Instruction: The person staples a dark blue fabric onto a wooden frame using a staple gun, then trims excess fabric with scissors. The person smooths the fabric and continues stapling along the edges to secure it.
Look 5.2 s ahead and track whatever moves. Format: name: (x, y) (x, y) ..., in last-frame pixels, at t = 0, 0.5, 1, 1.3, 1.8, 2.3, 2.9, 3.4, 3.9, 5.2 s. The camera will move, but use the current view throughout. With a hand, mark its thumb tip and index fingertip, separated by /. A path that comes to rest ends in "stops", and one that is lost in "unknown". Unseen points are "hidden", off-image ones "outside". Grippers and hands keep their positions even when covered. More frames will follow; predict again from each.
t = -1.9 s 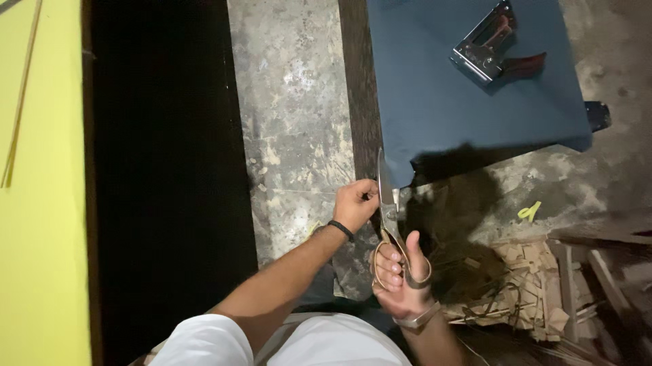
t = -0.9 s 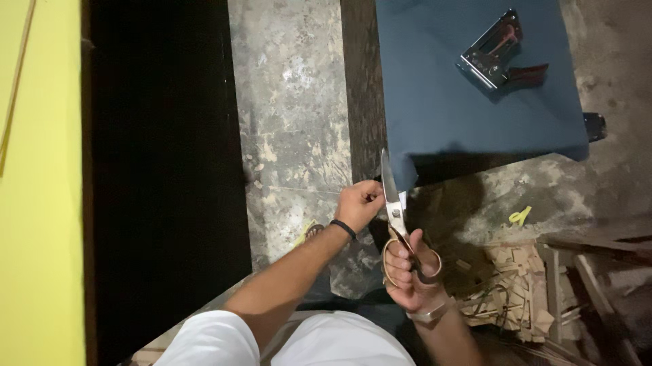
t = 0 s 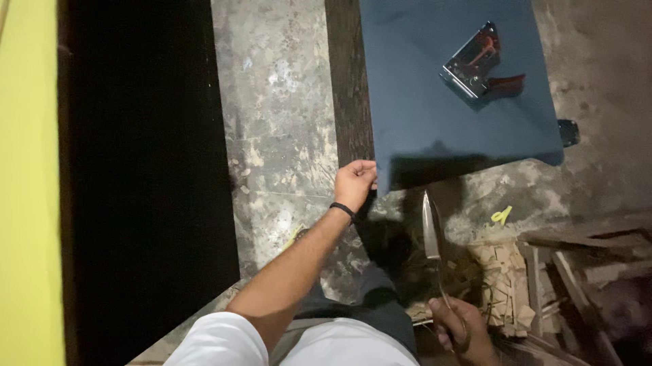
large brass-handled scissors: (435, 266) (444, 245) (416, 257) (394, 245) (385, 253) (437, 247) (460, 220) (444, 188) (447, 83) (426, 17)
dark blue fabric: (458, 89) (462, 91) (468, 89) (466, 101) (466, 101) (457, 92) (465, 86) (468, 71) (472, 45) (469, 91)
left hand: (375, 169)/(378, 166) (390, 183)/(384, 175) (385, 183)/(384, 190) (385, 186)/(382, 192) (386, 186)/(384, 191) (371, 165)/(373, 167) (380, 189)/(384, 189) (380, 192)/(384, 194) (372, 180)/(354, 160) (421, 161)/(449, 124)
right hand: (435, 296)/(443, 322) (436, 278)/(443, 295) (409, 298)/(417, 303) (378, 280)/(383, 289) (364, 282)/(366, 297) (431, 281)/(438, 298) (483, 252)/(488, 246) (476, 213)/(487, 201) (454, 124)/(462, 133) (407, 169)/(410, 166)

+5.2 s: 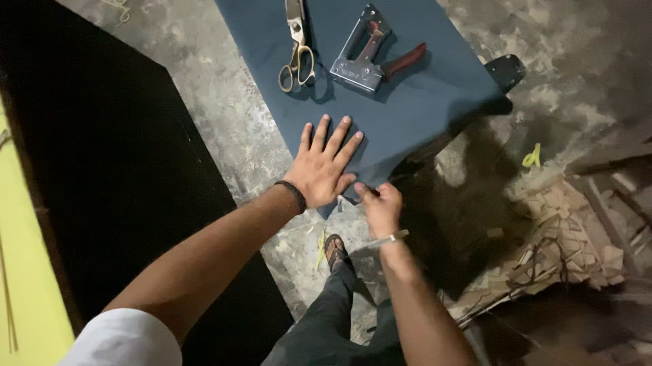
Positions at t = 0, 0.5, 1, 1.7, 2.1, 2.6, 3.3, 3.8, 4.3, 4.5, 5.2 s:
metal staple gun with red handle: (371, 54) (371, 54) (414, 126) (362, 192) (353, 196) (409, 215) (510, 134) (499, 128) (486, 128) (471, 158) (461, 140)
dark blue fabric: (362, 91) (351, 52) (365, 65) (373, 95) (376, 101) (360, 72) (390, 29) (391, 21) (389, 21) (395, 16) (400, 17)
left hand: (351, 178)/(359, 132) (346, 181)/(361, 130) (346, 186)/(364, 133) (345, 182)/(361, 128) (355, 183)/(361, 127) (403, 143)/(409, 105) (487, 101)/(495, 99) (494, 105)/(500, 99) (492, 103)/(520, 66) (491, 104)/(521, 65) (485, 106)/(517, 68)
right hand: (356, 184)/(359, 179) (403, 80)/(387, 50) (409, 167)/(420, 127) (361, 202)/(376, 180) (351, 212)/(364, 190) (422, 209)/(410, 193) (487, 116)/(502, 113) (476, 115)/(488, 115) (477, 146)/(493, 127) (460, 172)/(475, 142) (463, 155)/(471, 137)

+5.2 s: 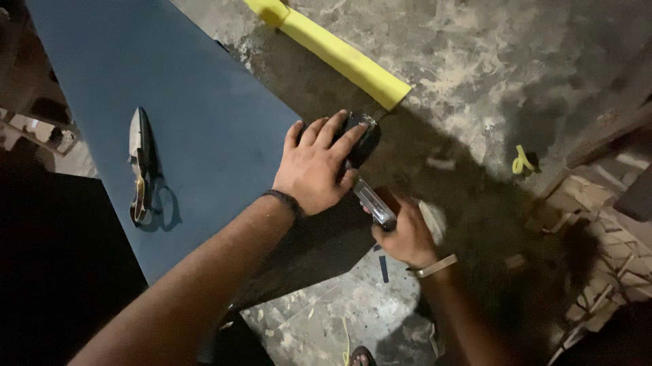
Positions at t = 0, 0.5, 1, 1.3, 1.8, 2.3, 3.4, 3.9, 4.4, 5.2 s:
metal staple gun with red handle: (373, 203) (371, 217) (359, 209) (351, 220) (340, 225) (333, 232) (308, 264) (302, 276) (287, 288) (279, 274)
dark blue fabric: (178, 137) (177, 154) (178, 155) (174, 159) (182, 171) (179, 190) (187, 202) (189, 220) (192, 233) (166, 235)
left hand: (349, 176)/(359, 126) (316, 199)/(322, 155) (317, 217)/(330, 163) (320, 222)/(327, 163) (278, 253)/(288, 205) (283, 256)/(287, 204) (245, 289)/(247, 235) (233, 303)/(230, 252) (212, 305)/(216, 258) (175, 292)/(192, 271)
right hand: (373, 224)/(373, 202) (380, 250)/(369, 223) (365, 237)/(367, 213) (353, 233)/(359, 207) (340, 246)/(340, 228) (332, 252)/(335, 232) (317, 293)/(323, 252) (307, 304)/(310, 271) (294, 308)/(293, 273) (252, 311)/(273, 266)

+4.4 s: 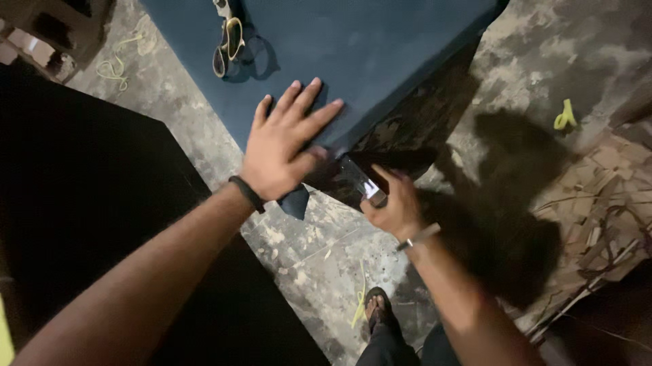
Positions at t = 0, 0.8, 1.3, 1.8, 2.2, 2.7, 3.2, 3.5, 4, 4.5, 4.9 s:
metal staple gun with red handle: (364, 181) (396, 131) (342, 45) (342, 45) (342, 45) (342, 45) (342, 45) (342, 45) (337, 41) (388, 216) (246, 223)
dark blue fabric: (316, 63) (292, 58) (292, 58) (297, 70) (287, 63) (285, 57) (290, 49) (259, 21) outside outside outside
left hand: (323, 155)/(338, 97) (281, 138)/(302, 116) (279, 200)/(289, 170) (283, 203)/(292, 174) (286, 198)/(292, 189) (290, 199)/(292, 195) (292, 195)/(284, 141) (275, 181)/(285, 145) (271, 171)/(291, 155) (284, 202)/(293, 189) (306, 196)/(310, 188)
right hand: (371, 199)/(374, 164) (361, 168)/(399, 114) (334, 164)/(333, 155) (329, 197)/(330, 183) (357, 209)/(373, 198) (324, 188)/(323, 186) (318, 187)/(318, 182) (331, 180)/(329, 179) (319, 112)/(325, 24) (355, 218)/(383, 213) (250, 243)/(259, 215)

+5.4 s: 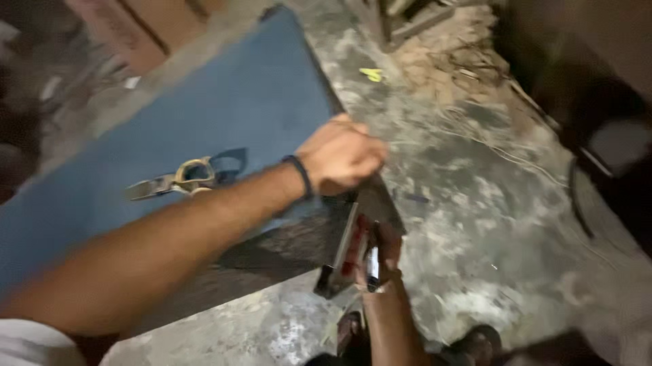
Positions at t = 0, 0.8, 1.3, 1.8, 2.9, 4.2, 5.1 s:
metal staple gun with red handle: (351, 244) (353, 239) (340, 238) (347, 235) (403, 176) (418, 195) (194, 115)
dark blue fabric: (194, 153) (187, 152) (202, 143) (250, 332) stops
left hand: (374, 166)/(377, 163) (383, 158)/(377, 160) (363, 129)/(378, 137) (350, 116)/(364, 102) (326, 104)/(325, 79) (334, 106)/(336, 88) (147, 198)/(123, 191)
right hand: (379, 225)/(352, 224) (371, 220)/(348, 222) (371, 220)/(349, 216) (372, 223)/(345, 216) (414, 187)/(387, 182) (406, 208)/(417, 174) (216, 156)/(196, 115)

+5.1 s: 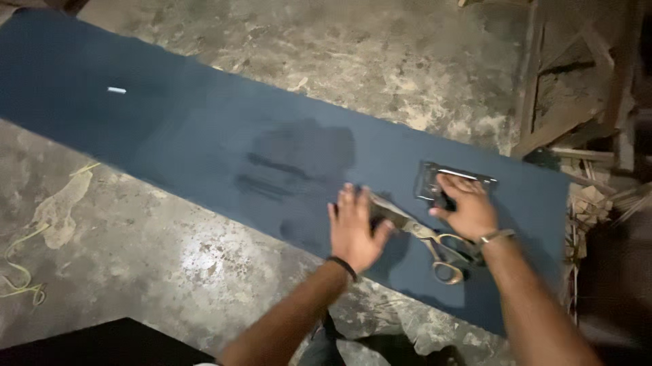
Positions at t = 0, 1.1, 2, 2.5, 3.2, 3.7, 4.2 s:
large brass-handled scissors: (418, 232) (427, 219) (419, 216) (263, 142) (153, 80) (159, 71) (159, 71)
metal staple gun with red handle: (450, 185) (467, 173) (388, 131) (225, 94) (114, 54) (58, 39) (58, 39)
dark blue fabric: (275, 163) (275, 163) (275, 163) (275, 163) (275, 163) (275, 163) (202, 196)
left hand: (391, 221)/(364, 189) (423, 215)/(392, 203) (400, 203)/(405, 251) (281, 150)/(251, 157) (182, 91)/(171, 102) (181, 59)/(147, 63) (151, 56)/(152, 59)
right hand: (430, 213)/(440, 175) (486, 203)/(460, 173) (410, 134)/(375, 134) (253, 101)/(222, 97) (134, 49)/(113, 57) (139, 33)/(117, 41) (127, 45)/(117, 49)

